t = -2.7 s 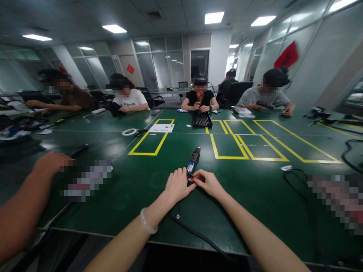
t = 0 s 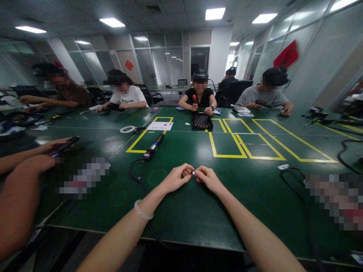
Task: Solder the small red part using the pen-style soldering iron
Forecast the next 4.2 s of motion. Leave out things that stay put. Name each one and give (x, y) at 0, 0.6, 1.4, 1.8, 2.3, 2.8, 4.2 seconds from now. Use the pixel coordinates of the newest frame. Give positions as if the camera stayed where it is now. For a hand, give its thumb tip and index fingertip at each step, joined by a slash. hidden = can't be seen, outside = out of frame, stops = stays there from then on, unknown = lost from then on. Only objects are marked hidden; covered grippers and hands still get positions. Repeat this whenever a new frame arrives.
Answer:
black and blue pen-style soldering iron: (154, 148) (154, 148) (156, 145) (171, 154) (190, 161) (190, 162) (161, 145)
left hand: (193, 175)/(195, 172) (182, 163)/(182, 158) (159, 158)/(153, 151) (175, 169)/(169, 161) (190, 183)/(186, 170) (191, 182)/(186, 170) (159, 159)/(154, 155)
right hand: (195, 172)/(195, 176) (195, 174)/(195, 173) (194, 175)/(194, 174) (194, 175)/(195, 174) (194, 177)/(196, 176) (191, 180)/(192, 178) (198, 173)/(195, 175)

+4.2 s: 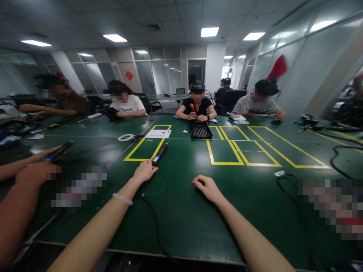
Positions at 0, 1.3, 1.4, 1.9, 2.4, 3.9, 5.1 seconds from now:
black and blue pen-style soldering iron: (159, 154) (153, 151) (152, 151) (149, 154) (149, 154) (163, 161) (191, 169)
left hand: (157, 167)/(152, 163) (151, 158)/(149, 158) (160, 160)/(158, 160) (191, 185)/(194, 174) (190, 180)/(193, 181) (166, 176)/(158, 170) (192, 188)/(187, 179)

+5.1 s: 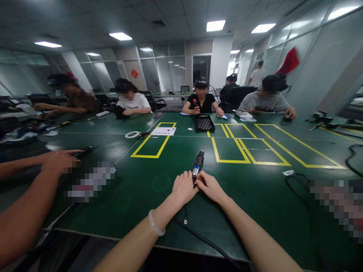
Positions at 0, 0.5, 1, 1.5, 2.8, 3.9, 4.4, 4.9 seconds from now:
black and blue pen-style soldering iron: (197, 165) (194, 162) (161, 149) (159, 148) (156, 152) (157, 150) (160, 152) (182, 163)
left hand: (198, 184)/(192, 176) (190, 178)/(185, 168) (160, 160)/(154, 155) (155, 158)/(152, 156) (197, 182)/(198, 177) (159, 160)/(152, 154) (160, 164)/(154, 159) (185, 180)/(178, 171)
right hand: (198, 181)/(197, 182) (203, 178)/(202, 180) (203, 179)/(202, 181) (203, 179)/(202, 181) (200, 176)/(200, 181) (200, 177)/(201, 175) (199, 181)/(199, 178) (196, 184)/(196, 181)

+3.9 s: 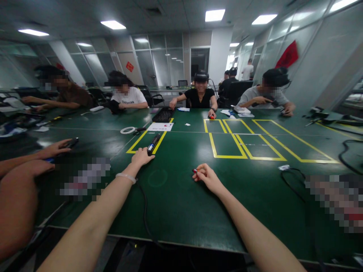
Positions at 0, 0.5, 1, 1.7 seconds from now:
black and blue pen-style soldering iron: (153, 146) (155, 148) (178, 159) (196, 161)
left hand: (155, 155)/(148, 150) (156, 160)/(150, 155) (181, 175)/(175, 167) (195, 181)/(190, 170)
right hand: (197, 172)/(197, 171) (195, 176)/(195, 174) (193, 179)/(193, 176) (197, 180)/(195, 178)

